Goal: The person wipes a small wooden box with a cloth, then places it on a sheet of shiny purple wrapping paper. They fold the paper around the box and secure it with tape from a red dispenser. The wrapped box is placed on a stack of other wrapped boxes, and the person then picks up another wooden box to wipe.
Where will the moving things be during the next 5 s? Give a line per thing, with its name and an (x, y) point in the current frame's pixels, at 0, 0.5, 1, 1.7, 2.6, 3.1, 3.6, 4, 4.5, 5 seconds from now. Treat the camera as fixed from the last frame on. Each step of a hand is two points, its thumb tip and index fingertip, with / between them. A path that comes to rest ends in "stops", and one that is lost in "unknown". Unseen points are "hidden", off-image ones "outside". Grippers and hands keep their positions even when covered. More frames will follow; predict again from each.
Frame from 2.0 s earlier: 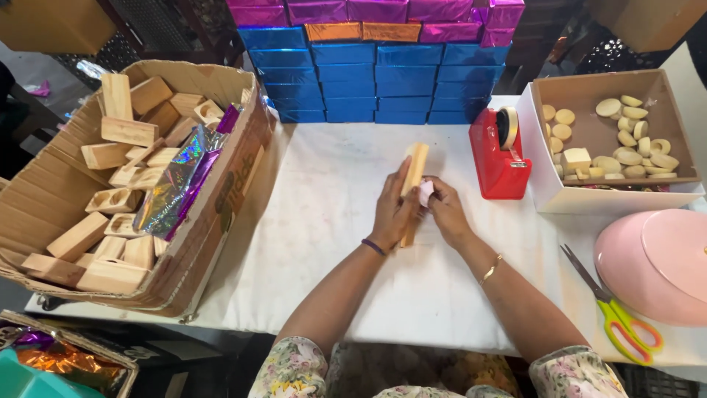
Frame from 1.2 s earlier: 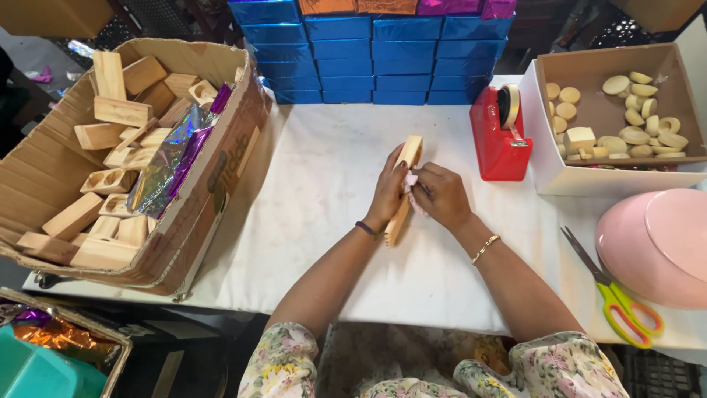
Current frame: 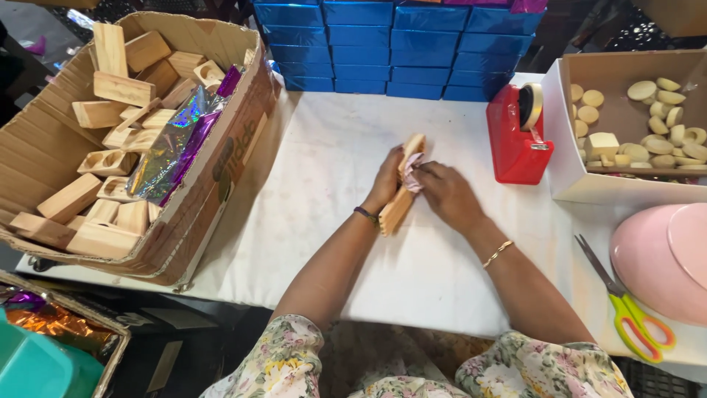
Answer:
small wooden box with swivel lid: (402, 190) (426, 177) (408, 183) (391, 189) stops
pale pink cloth: (411, 171) (439, 190) (418, 179) (404, 174) (407, 170) (408, 170) (406, 172) stops
large brown cardboard carton of wooden boxes and foil: (141, 147) (141, 147) (141, 147) (141, 147) (141, 147) (141, 147) (141, 147) (141, 147) (137, 138) (121, 129)
left hand: (399, 151)/(411, 142) (430, 168)/(420, 130) (405, 154)/(414, 139) (292, 86)/(269, 66) (306, 73)/(283, 52) (305, 78)/(275, 50) (317, 106)/(296, 77) (237, 200)/(159, 195) (197, 239)/(95, 243) (209, 228)/(117, 249)
right hand: (421, 185)/(414, 169) (440, 161)/(424, 169) (423, 181)/(414, 167) (409, 172)/(409, 170) stops

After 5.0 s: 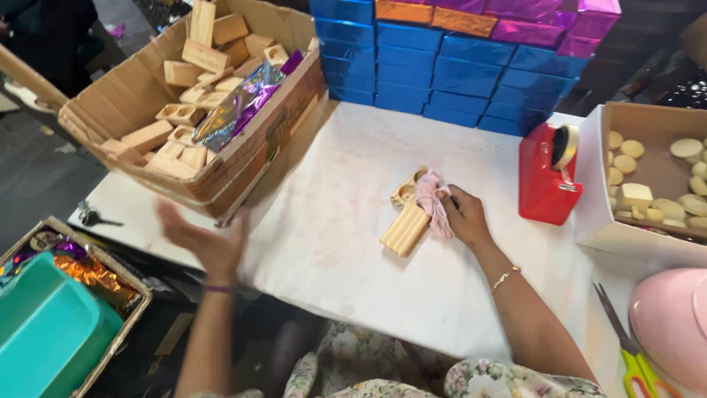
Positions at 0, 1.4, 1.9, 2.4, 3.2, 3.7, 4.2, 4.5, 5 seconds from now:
small wooden box with swivel lid: (410, 212) (435, 163) (459, 205) (454, 218) (467, 216) (459, 211) (442, 190) (442, 159) (457, 172)
pale pink cloth: (433, 200) (439, 184) (487, 154) (494, 164) (491, 194) (477, 195) (469, 205) (462, 200) (464, 201)
left hand: (243, 210)/(167, 208) (425, 162)/(439, 162) (461, 215)/(476, 187) (465, 226)/(483, 204) (457, 233)/(480, 216) (449, 228)/(456, 202) (429, 189)/(430, 156) (451, 179)/(448, 173) (446, 178)/(470, 176)
right hand: (438, 194)/(437, 198) (435, 200)/(433, 185) (486, 184)/(485, 167) (480, 194)/(476, 179) (497, 183)/(496, 182) (485, 182)/(486, 186) (466, 213)/(463, 190) (462, 199)/(467, 184) (454, 202)/(473, 193)

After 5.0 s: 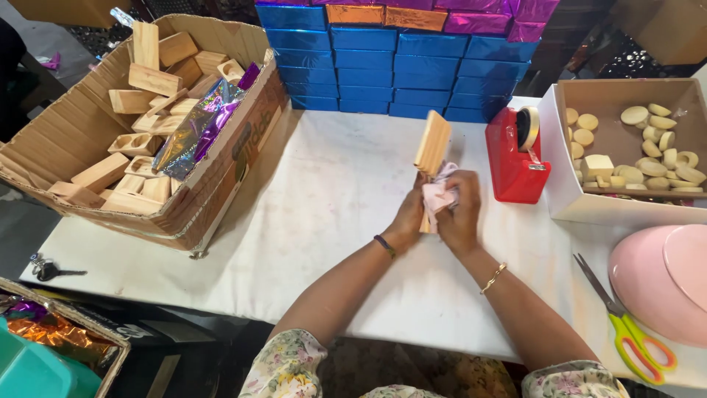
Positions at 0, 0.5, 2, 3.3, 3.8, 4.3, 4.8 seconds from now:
small wooden box with swivel lid: (429, 166) (396, 154) (399, 153) (434, 169) (423, 168) (431, 173) (425, 173)
pale pink cloth: (440, 192) (417, 181) (416, 187) (438, 205) (434, 187) (440, 192) (440, 183)
left hand: (419, 173)/(442, 168) (399, 164)/(410, 150) (399, 160)/(417, 164) (437, 181)/(435, 181) (422, 169)/(435, 176) (443, 191)/(421, 167) (435, 182)/(435, 184)
right hand: (431, 195)/(447, 184) (422, 204)/(418, 189) (421, 205)/(419, 196) (450, 200)/(439, 182) (433, 196)/(431, 182) (437, 193)/(434, 177) (434, 194)/(433, 183)

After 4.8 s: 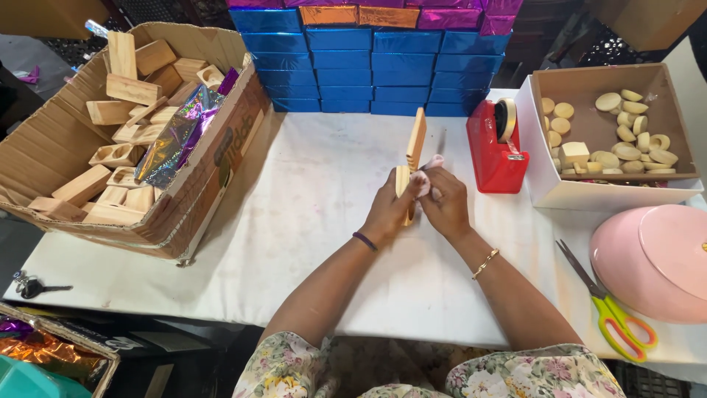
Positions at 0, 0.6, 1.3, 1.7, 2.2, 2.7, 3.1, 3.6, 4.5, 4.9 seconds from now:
small wooden box with swivel lid: (409, 168) (403, 173) (418, 173) (406, 178) (379, 157) (391, 159) (429, 199) (427, 199) stops
pale pink cloth: (424, 178) (408, 187) (417, 219) (406, 194) (395, 203) (409, 204) (434, 191) (436, 181) (434, 175) (439, 173)
left hand: (419, 177)/(420, 179) (395, 161)/(417, 168) (421, 182)/(407, 161) (398, 167)/(413, 179) (363, 154)/(387, 160) (395, 162)/(390, 152) (434, 211)/(441, 182) (430, 209)/(438, 178) (430, 206)/(436, 184) (431, 208)/(439, 184)
right hand: (419, 189)/(417, 178) (415, 194)/(406, 179) (415, 191)/(410, 183) (415, 196)/(409, 186) (409, 203)/(401, 194) (412, 201)/(409, 190) (436, 192)/(443, 182) (441, 182)/(434, 170) (445, 182)/(442, 171) (444, 177)/(446, 163)

